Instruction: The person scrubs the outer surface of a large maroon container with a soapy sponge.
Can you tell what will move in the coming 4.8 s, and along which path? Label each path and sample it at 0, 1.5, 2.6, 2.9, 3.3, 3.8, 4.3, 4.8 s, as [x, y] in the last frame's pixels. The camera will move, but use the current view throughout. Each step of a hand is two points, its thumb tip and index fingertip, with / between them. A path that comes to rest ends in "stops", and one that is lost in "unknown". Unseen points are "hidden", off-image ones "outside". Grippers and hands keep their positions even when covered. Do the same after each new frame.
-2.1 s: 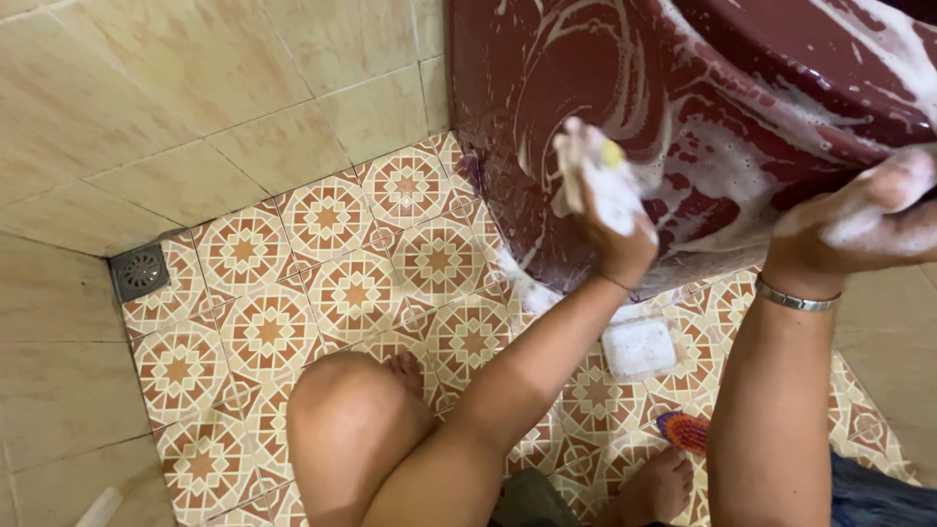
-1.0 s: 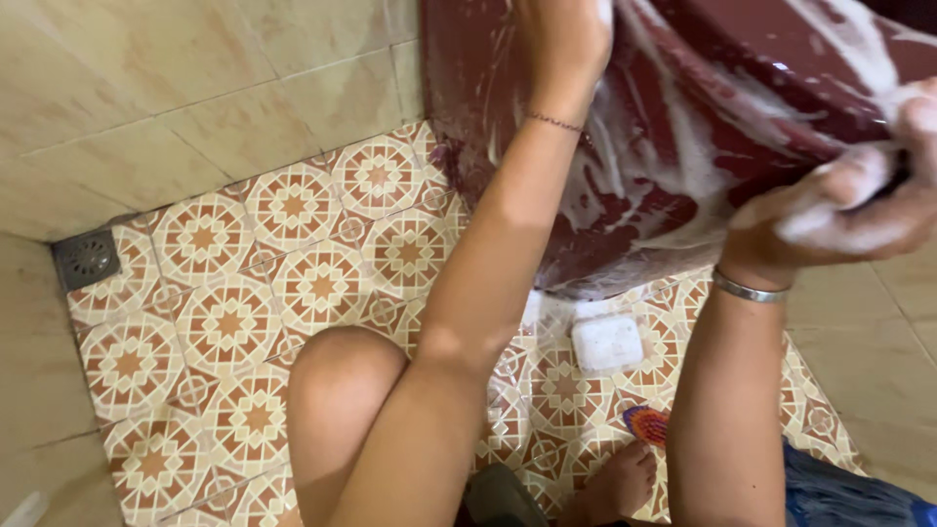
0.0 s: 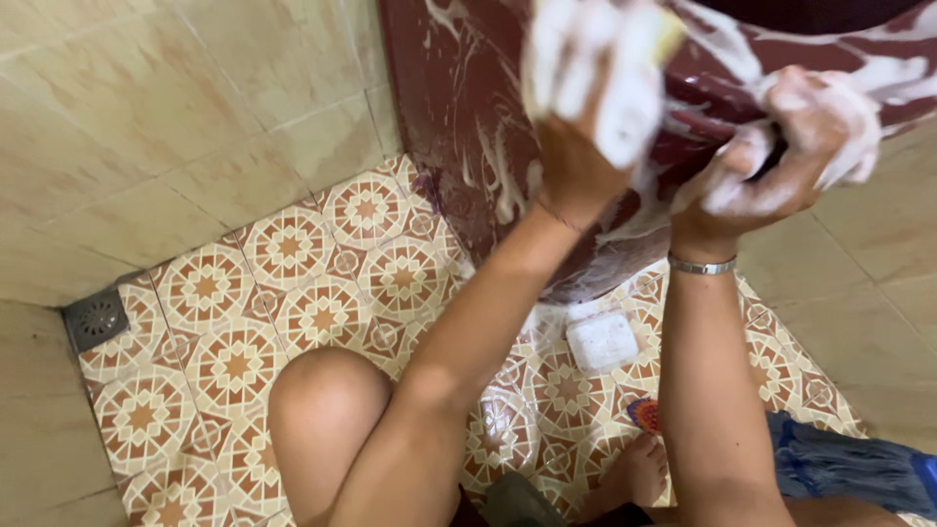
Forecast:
yellow and green sponge: [656, 38] [698, 237] [734, 187] [690, 226] [641, 228] [688, 203] [704, 187] hidden
left hand: [630, 77]/[621, 8] [670, 280]/[683, 260] [632, 285]/[629, 277] [611, 275]/[633, 254] [579, 227]/[580, 225] [571, 228]/[580, 225] [584, 227]/[587, 229] [591, 220]/[590, 214]
right hand: [759, 144]/[779, 102] [701, 243]/[708, 231] [739, 193]/[751, 195] [684, 224]/[697, 235] [646, 222]/[666, 233] [659, 208]/[677, 210] [687, 192]/[708, 192] [664, 194]/[675, 208]

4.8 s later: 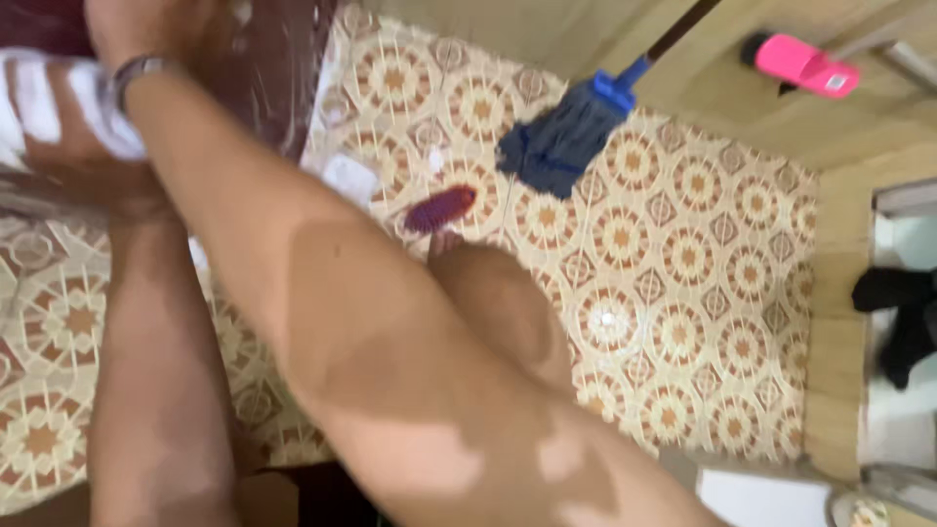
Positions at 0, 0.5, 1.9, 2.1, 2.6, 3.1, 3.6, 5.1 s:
yellow and green sponge: hidden hidden outside outside [350, 71] [321, 46] [307, 20] outside
left hand: [178, 107]/[171, 101] [148, 60]/[135, 51] [136, 105]/[94, 63] [138, 109]/[104, 72] [182, 126]/[156, 107] [178, 115]/[146, 91] [149, 106]/[118, 79] [59, 107]/outside
right hand: [280, 4]/[312, 13] [297, 6]/outside outside [274, 1]/outside [350, 58]/[360, 58] [328, 34]/[344, 37] [305, 25]/[326, 22] outside

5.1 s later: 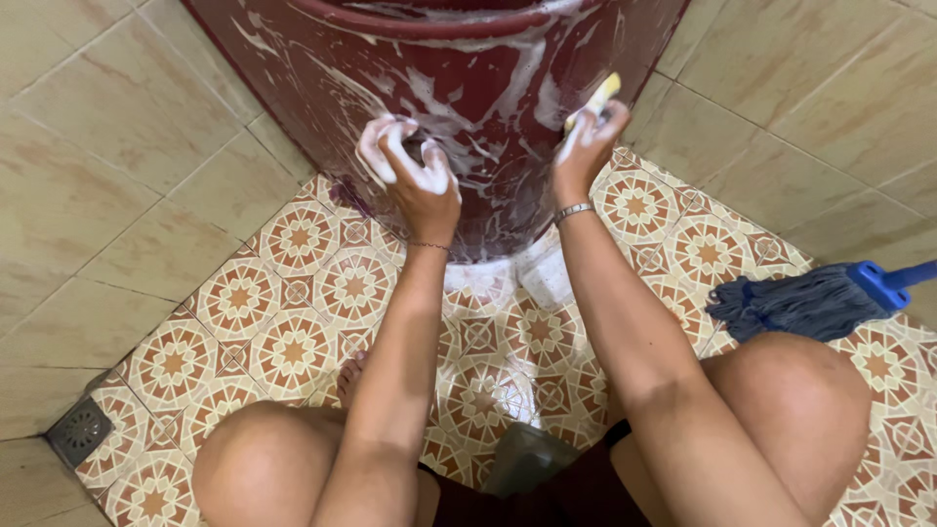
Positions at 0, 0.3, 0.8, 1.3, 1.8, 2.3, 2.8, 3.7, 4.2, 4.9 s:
yellow and green sponge: [594, 101] [562, 79] [584, 98] [511, 160] [517, 64] [440, 110] [420, 124] hidden hidden hidden
left hand: [424, 147]/[405, 128] [426, 144]/[406, 127] [438, 152]/[417, 134] [436, 160]/[421, 132] [429, 167]/[420, 124] [463, 160]/[464, 112] [430, 117]/[380, 77] [594, 168]/[605, 129] [557, 235]/[552, 242] [564, 229]/[561, 234]
right hand: [591, 107]/[609, 98] [543, 105]/[570, 80] [569, 121]/[594, 95] [504, 186]/[508, 158] [511, 120]/[512, 74] [482, 143]/[494, 129] [520, 146]/[541, 115] [624, 218]/[640, 201] [638, 254]/[655, 235] [614, 250]/[623, 230]

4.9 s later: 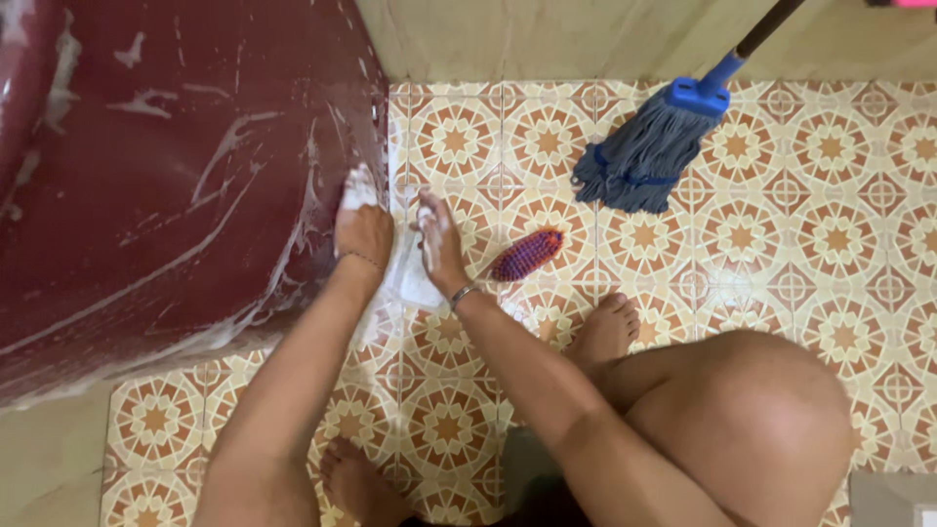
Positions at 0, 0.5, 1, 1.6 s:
left hand: [378, 224]/[380, 228] [367, 252]/[359, 227] [344, 172]/[330, 129] [351, 193]/[342, 175]
right hand: [426, 218]/[421, 193] [418, 228]/[410, 211] [411, 236]/[402, 221] [385, 242]/[376, 231]

